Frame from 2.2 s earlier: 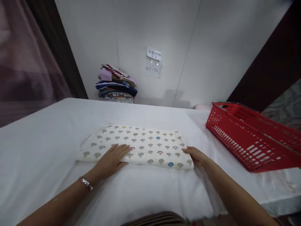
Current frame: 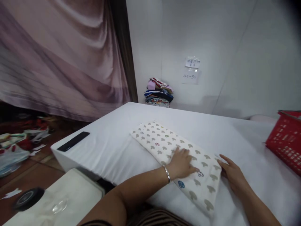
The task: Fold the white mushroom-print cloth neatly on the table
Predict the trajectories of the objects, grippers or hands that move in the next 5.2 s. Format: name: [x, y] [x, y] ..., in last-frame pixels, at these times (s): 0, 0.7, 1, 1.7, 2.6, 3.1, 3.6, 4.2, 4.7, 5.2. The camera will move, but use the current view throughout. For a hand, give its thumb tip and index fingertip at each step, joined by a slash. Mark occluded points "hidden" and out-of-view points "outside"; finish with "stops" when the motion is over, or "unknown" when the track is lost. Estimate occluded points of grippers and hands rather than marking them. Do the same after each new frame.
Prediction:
white mushroom-print cloth: [173, 154] [173, 154] [170, 151] [170, 151] [168, 145] [168, 145] [168, 145] [168, 145] [168, 145] [172, 145]
left hand: [200, 172]/[194, 160] [133, 133]/[130, 133] [134, 129]/[131, 129] [142, 131]/[139, 125] [157, 128]/[154, 124] [159, 128]/[156, 122] [159, 128]/[156, 122] [168, 133]/[168, 126] [167, 131]/[168, 127] [163, 130]/[165, 128]
right hand: [216, 161]/[218, 155] [214, 159]/[218, 151] [177, 192]/[170, 172] [177, 195]/[171, 173] [154, 176]/[151, 156] [156, 178]/[152, 158] [169, 141]/[171, 134] [172, 141]/[173, 135] [191, 144]/[192, 146] [193, 147]/[190, 147]

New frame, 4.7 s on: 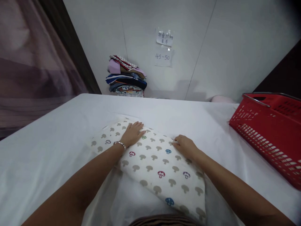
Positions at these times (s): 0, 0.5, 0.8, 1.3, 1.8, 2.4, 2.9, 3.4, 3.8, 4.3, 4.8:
left hand: [144, 131]/[144, 125] [139, 131]/[141, 129] [138, 132]/[140, 130] [137, 133]/[140, 130] [141, 133]/[143, 129] [141, 131]/[143, 131] [143, 131]/[140, 135] [143, 131]/[140, 135] [144, 128]/[144, 130] [146, 128]/[144, 129] [146, 128]/[147, 126]
right hand: [174, 142]/[175, 143] [176, 145]/[173, 145] [174, 146]/[171, 146] [172, 145]/[171, 146] [169, 143]/[167, 145] [169, 141]/[168, 144] [169, 144]/[167, 146] [169, 144]/[167, 146] [169, 142]/[166, 146] [168, 139]/[167, 143] [165, 137]/[164, 136]

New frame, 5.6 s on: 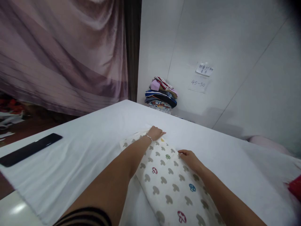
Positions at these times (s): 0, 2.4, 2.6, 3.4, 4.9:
white mushroom-print cloth: [169, 182] [172, 184] [173, 182] [170, 161] [174, 156]
right hand: [179, 154]/[176, 153] [212, 197]/[210, 192] [212, 192]/[209, 193] [208, 170]/[205, 166] [219, 180]/[218, 167]

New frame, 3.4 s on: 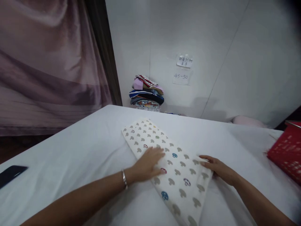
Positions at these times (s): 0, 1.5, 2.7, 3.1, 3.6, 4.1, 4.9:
white mushroom-print cloth: [165, 162] [167, 156] [168, 155] [168, 157] [171, 161] [173, 167] [170, 164]
left hand: [163, 171]/[166, 153] [206, 171]/[203, 165] [211, 167]/[210, 171] [213, 174]/[213, 169] [205, 218]/[207, 201] outside [178, 168]/[169, 155]
right hand: [202, 162]/[199, 157] [213, 168]/[210, 156] [215, 165]/[210, 155] [216, 164]/[211, 155] [211, 166]/[209, 156] [214, 168]/[208, 158] [215, 168]/[208, 159]

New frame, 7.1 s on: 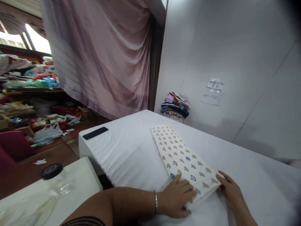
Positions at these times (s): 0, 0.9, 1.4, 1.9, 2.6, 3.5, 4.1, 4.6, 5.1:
white mushroom-print cloth: [182, 160] [192, 175] [188, 165] [173, 150] [172, 152] [171, 151] stops
left hand: [192, 220]/[198, 198] outside/[220, 225] [206, 186]/[209, 180] [160, 137]/[161, 137] [159, 135]/[158, 135] [158, 135]/[156, 133] [167, 145]/[167, 140] [171, 142]/[171, 138] [172, 139]/[171, 135]
right hand: [215, 175]/[217, 171] [242, 187]/[243, 178] [227, 152]/[225, 148] unknown

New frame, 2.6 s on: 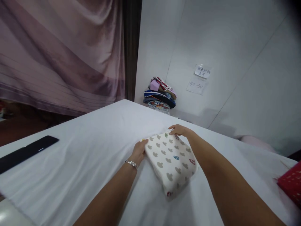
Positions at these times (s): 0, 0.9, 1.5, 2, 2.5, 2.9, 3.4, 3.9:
white mushroom-print cloth: [171, 161] [169, 159] [170, 160] [169, 159] [169, 159] [169, 159] [172, 157] [190, 171]
left hand: [150, 139]/[149, 139] [148, 139]/[144, 135] [163, 151]/[161, 144] [168, 146]/[166, 139] [166, 141]/[164, 134] [166, 141]/[163, 134] [162, 136]/[158, 133] [166, 157]/[160, 159]
right hand: [170, 134]/[169, 129] [168, 135]/[168, 128] [163, 147]/[162, 138] [171, 148]/[171, 139] [167, 139]/[168, 131] [173, 141]/[173, 134] [197, 171]/[197, 166] [209, 166]/[209, 159]

